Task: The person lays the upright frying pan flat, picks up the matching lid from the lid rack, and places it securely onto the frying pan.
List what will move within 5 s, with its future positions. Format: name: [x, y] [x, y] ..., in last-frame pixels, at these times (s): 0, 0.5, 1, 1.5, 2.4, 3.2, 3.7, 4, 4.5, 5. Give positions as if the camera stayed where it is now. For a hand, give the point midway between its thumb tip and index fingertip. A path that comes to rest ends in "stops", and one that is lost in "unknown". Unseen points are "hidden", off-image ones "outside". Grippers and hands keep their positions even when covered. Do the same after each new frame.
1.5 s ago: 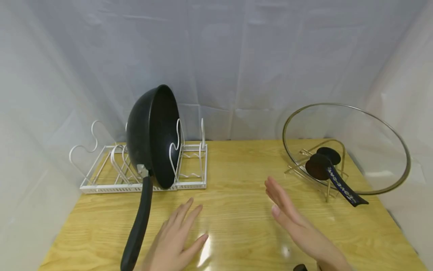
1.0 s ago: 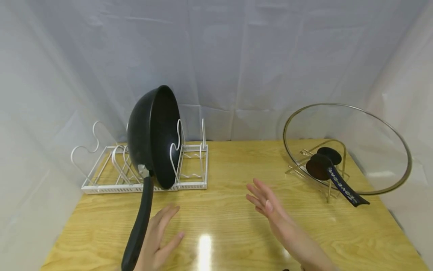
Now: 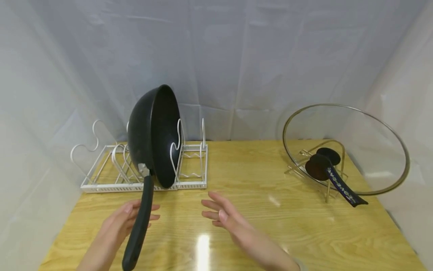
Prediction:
left hand: [140, 202] [137, 197] [139, 195] [144, 188] [150, 184] [149, 181] [153, 189] [154, 193] stops
right hand: [208, 200] [178, 208] [150, 217] [133, 222] [125, 221] [124, 230] [121, 234] [122, 236] [125, 236] [126, 235]

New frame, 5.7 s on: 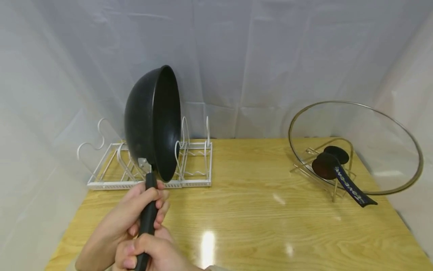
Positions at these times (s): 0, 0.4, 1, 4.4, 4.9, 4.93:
black frying pan: [153, 123] [152, 119] [141, 106] [171, 92] [174, 99] [174, 100]
right hand: [128, 239] [125, 244] [122, 255] unknown

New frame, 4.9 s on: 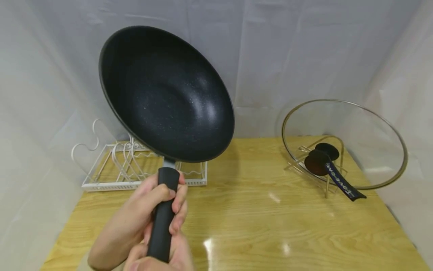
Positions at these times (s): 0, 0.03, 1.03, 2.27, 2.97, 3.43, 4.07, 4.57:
black frying pan: [167, 98] [167, 98] [170, 105] [179, 115] [181, 116] [179, 115] [177, 115] [180, 115]
left hand: [177, 187] [177, 187] [179, 177] [186, 178] [184, 176] [183, 175] [180, 175] [179, 176]
right hand: [137, 250] [137, 251] [142, 244] [142, 243] [141, 238] [147, 234] [200, 222] [240, 159]

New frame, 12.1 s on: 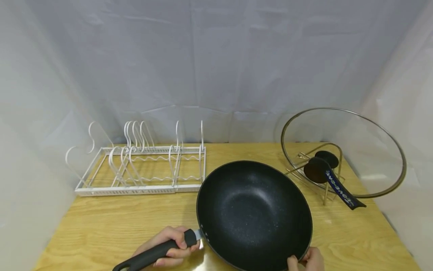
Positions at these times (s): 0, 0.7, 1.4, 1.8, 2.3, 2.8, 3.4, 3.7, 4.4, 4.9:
right hand: [288, 252] [284, 255] [278, 257] [276, 258] [275, 257] [278, 258] [298, 242] [312, 228] [327, 195] [329, 182]

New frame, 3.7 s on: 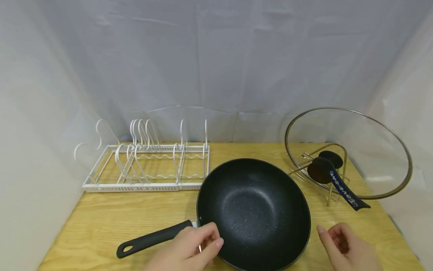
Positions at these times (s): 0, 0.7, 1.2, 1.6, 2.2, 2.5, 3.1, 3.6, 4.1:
left hand: [216, 244] [254, 244] [263, 206] [275, 183] [288, 157] [289, 163] [293, 170] stops
right hand: [315, 228] [330, 195] [332, 183] [333, 179] [330, 176] [328, 176] [324, 178] [322, 183] [324, 180]

